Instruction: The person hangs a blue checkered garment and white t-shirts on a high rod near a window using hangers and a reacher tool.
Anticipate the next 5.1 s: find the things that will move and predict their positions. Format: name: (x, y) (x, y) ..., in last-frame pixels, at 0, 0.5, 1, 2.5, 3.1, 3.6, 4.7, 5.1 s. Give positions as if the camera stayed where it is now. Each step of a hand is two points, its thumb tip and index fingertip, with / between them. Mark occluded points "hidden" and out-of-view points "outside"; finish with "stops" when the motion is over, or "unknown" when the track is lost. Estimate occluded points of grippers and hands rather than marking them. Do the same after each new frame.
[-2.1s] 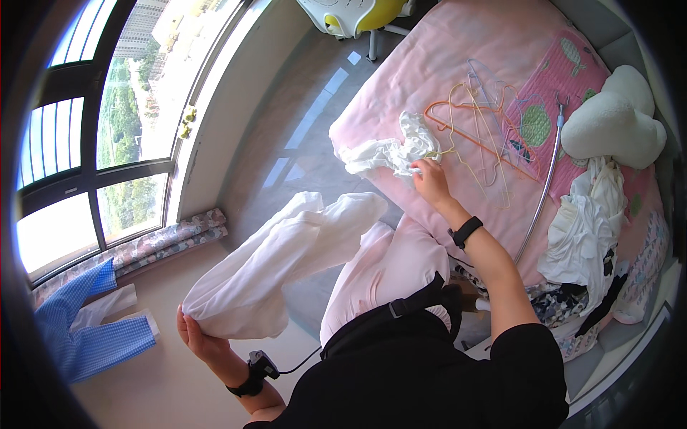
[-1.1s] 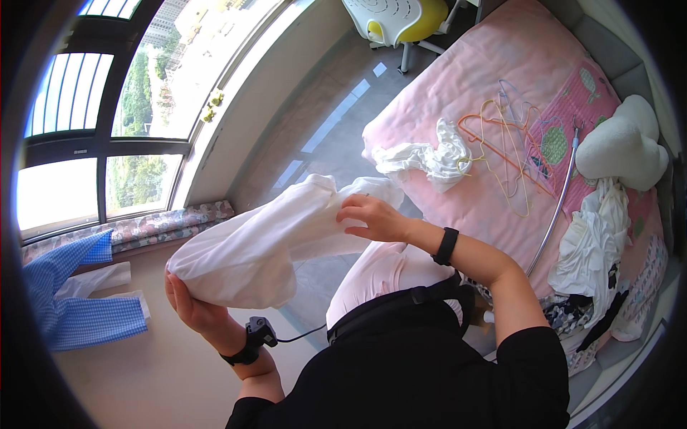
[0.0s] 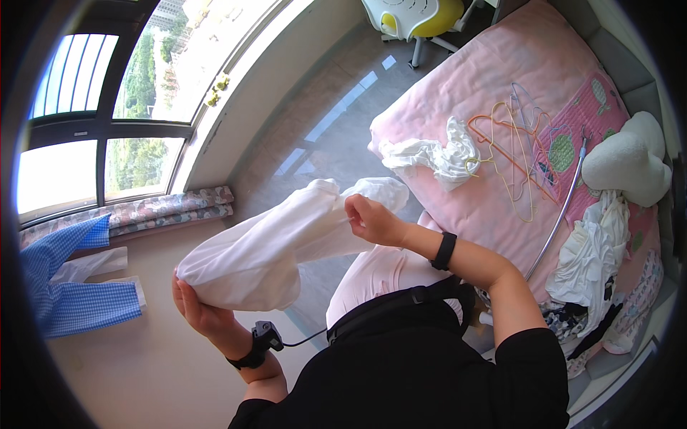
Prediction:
white t-shirt with CUTE print: (281, 240) (281, 235) (270, 242) (300, 220) (285, 223) (284, 224) (306, 243) (284, 241)
left hand: (174, 286)/(178, 261) (177, 287)/(180, 262) (173, 298)/(174, 274) (322, 263)/(311, 248) (308, 258)/(299, 250) (309, 259)/(297, 255) (281, 247)/(267, 241) (300, 265)/(287, 260)
right hand: (354, 221)/(351, 210) (358, 223)/(355, 209) (351, 210)/(356, 203) (346, 234)/(344, 234) (329, 228)/(329, 230) (328, 226)/(328, 228) (330, 234)/(327, 233) (316, 249)/(318, 246)

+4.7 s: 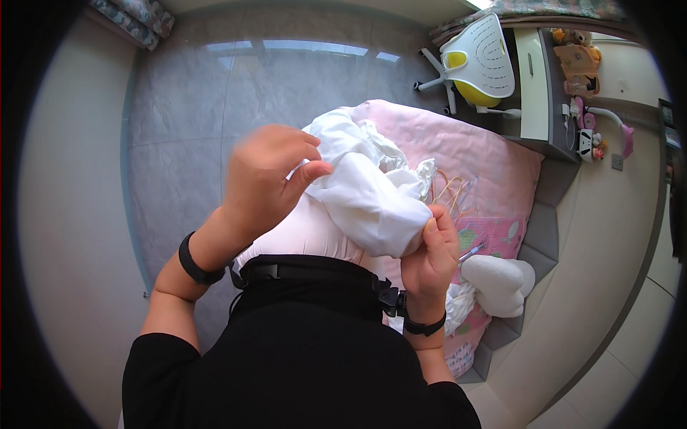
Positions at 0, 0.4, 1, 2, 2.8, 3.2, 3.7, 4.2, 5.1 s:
white t-shirt with CUTE print: (365, 193) (360, 176) (364, 178) (362, 182) (367, 191) (353, 185) (350, 170) (350, 171) (352, 179)
left hand: (321, 169)/(316, 150) (365, 220)/(376, 211) (354, 211)/(363, 205) (347, 212)/(357, 204) (343, 193)/(344, 193) (276, 133)/(272, 123) (357, 211)/(362, 199) (351, 215)/(356, 201) (350, 211)/(351, 205)
right hand: (434, 218)/(420, 211) (427, 227)/(415, 219) (406, 235)/(403, 231) (404, 224)/(394, 221) (417, 222)/(407, 215) (420, 220)/(411, 214) (411, 220)/(401, 215) (404, 219)/(397, 216) (398, 228)/(393, 224)

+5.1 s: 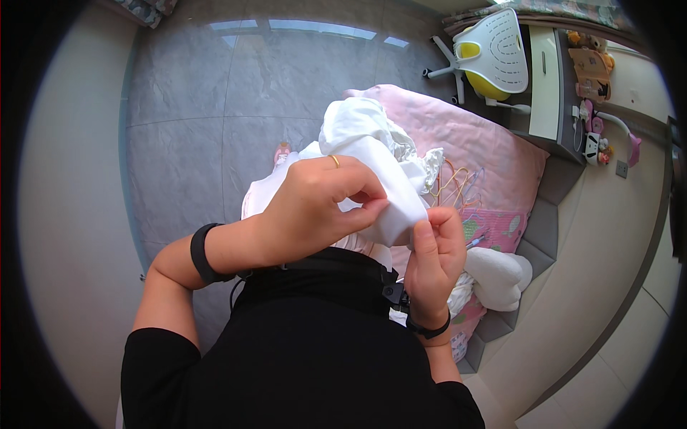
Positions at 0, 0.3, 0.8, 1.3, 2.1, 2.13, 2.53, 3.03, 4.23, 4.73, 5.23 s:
white t-shirt with CUTE print: (378, 169) (379, 174) (380, 176) (381, 176) (380, 180) (379, 180) (366, 182) (354, 201) (329, 205) (298, 138) (229, 122)
left hand: (373, 203)/(375, 197) (374, 201)/(374, 195) (372, 203)/(371, 199) (370, 205)/(365, 202) (369, 214)/(349, 212) (369, 215)/(349, 213) (334, 139)/(324, 160) (319, 145)/(333, 113) (289, 251)/(317, 221) (318, 203)/(336, 156) (258, 178)/(246, 133)
right hand: (424, 224)/(418, 220) (428, 221)/(420, 219) (423, 224)/(418, 220) (425, 224)/(421, 222) (420, 231)/(415, 231) (420, 232)/(416, 232) (441, 218)/(433, 216) (353, 290)/(358, 282) (360, 248)/(365, 209) (303, 191)/(334, 150) (284, 162)/(299, 146)

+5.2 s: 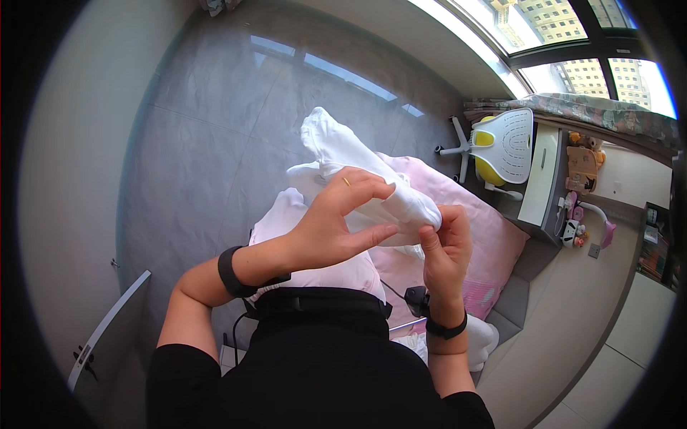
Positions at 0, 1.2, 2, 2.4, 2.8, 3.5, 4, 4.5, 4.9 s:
white t-shirt with CUTE print: (370, 177) (357, 215) (380, 187) (395, 125) (438, 92) (594, 41) (348, 147) (391, 150) (411, 211)
left hand: (386, 231)/(394, 196) (232, 178)/(218, 139) (343, 93)/(346, 82) outside outside unknown
right hand: (423, 228)/(429, 218) (443, 246)/(449, 237) (522, 231)/(523, 226) (568, 180)/(565, 177) (614, 157)/(606, 152) unknown

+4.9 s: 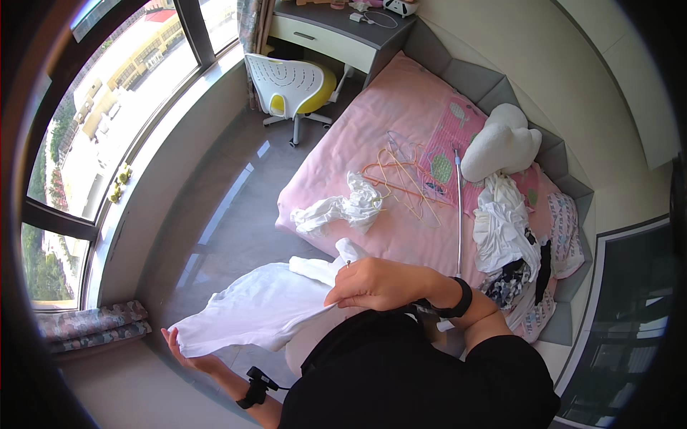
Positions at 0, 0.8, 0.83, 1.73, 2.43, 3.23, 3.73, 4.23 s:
white t-shirt with CUTE print: (263, 306) (286, 287) (287, 287) (335, 235) (325, 262) (330, 234) (324, 230) (329, 235)
yellow hanger: (401, 182) (401, 182) (401, 182) (413, 176) (406, 173) (430, 103) (456, 204) (453, 154)
left hand: (178, 340)/(174, 327) (228, 362)/(213, 347) (231, 366)/(216, 351) (280, 271)/(269, 263) (277, 312)/(266, 306) (281, 265)/(273, 254) (279, 246)/(274, 234) (278, 246)/(275, 234)
right hand: (344, 307)/(335, 302) (385, 207)/(381, 198) (383, 205)/(380, 196) (420, 184)/(419, 184) (418, 179)/(418, 183) (433, 135)/(439, 131) (451, 144)/(436, 153) (483, 155)/(475, 156)

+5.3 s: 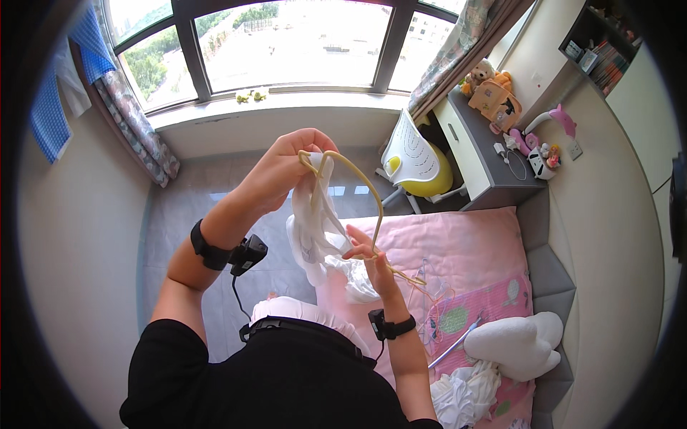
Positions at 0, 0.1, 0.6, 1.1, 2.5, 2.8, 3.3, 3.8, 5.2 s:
white t-shirt with CUTE print: (313, 220) (309, 219) (323, 234) (324, 251) (331, 253) (328, 246) (340, 243) (345, 201) (284, 233)
yellow hanger: (360, 209) (355, 202) (349, 228) (372, 259) (311, 183) (337, 175) (400, 186) (440, 95) (224, 135)
metal reacher pole: (453, 345) (453, 345) (453, 345) (453, 345) (453, 345) (453, 345) (453, 345) (453, 345) (414, 359)
left hand: (329, 155)/(335, 157) (323, 149)/(329, 145) (280, 157)/(283, 149) (308, 226)/(311, 220) (250, 168)/(242, 167) (271, 162)/(264, 161) (277, 152)/(274, 148) (292, 86)/(291, 83) (201, 173)/(200, 171)
right hand: (386, 253)/(348, 255) (378, 255)/(343, 261) (387, 251)/(393, 263) (363, 254)/(373, 267) (436, 274)/(443, 263) (426, 245)/(429, 250) (465, 246)/(463, 251) (505, 181)/(501, 185) (376, 392)/(377, 396)

